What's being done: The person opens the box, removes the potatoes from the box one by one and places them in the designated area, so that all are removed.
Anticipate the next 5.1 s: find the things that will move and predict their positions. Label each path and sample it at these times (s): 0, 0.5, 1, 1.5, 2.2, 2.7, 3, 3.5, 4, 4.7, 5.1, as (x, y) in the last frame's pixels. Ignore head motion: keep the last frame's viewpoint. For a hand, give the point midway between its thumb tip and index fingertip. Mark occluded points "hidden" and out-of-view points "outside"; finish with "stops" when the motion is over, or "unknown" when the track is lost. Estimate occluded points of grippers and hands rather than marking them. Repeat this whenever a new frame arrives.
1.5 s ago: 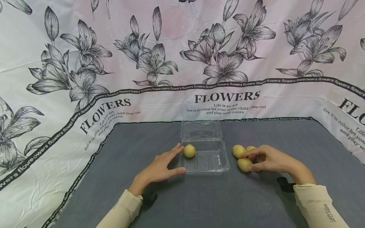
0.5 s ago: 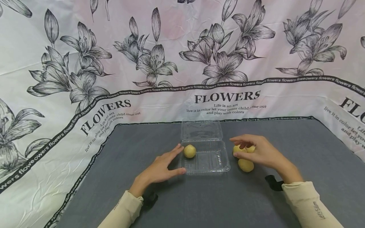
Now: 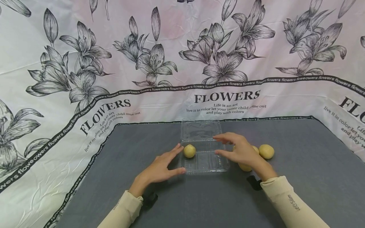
right hand: (216, 145) (202, 150) (198, 150) (197, 149) (193, 148) (192, 149) (191, 150) (193, 153) (192, 154) stops

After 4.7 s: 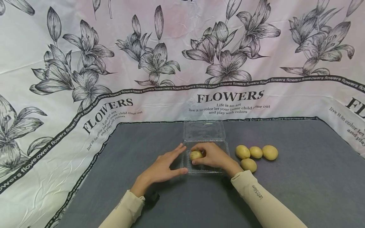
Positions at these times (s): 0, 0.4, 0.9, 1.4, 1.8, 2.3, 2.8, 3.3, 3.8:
small yellow potato: (196, 156) (195, 155) (197, 155) (202, 153) (205, 153) (212, 150) (217, 149) (224, 148) (233, 148)
right hand: (194, 156) (193, 155) (195, 155) (200, 154) (204, 153) (210, 150) (215, 149) (222, 149) (230, 148)

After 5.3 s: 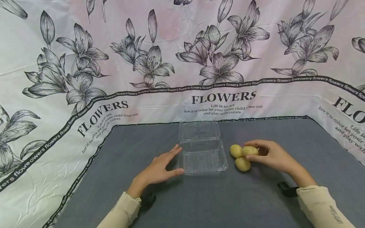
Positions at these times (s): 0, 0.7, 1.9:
small yellow potato: (250, 152) (259, 158) (259, 164)
right hand: (247, 150) (256, 156) (255, 161)

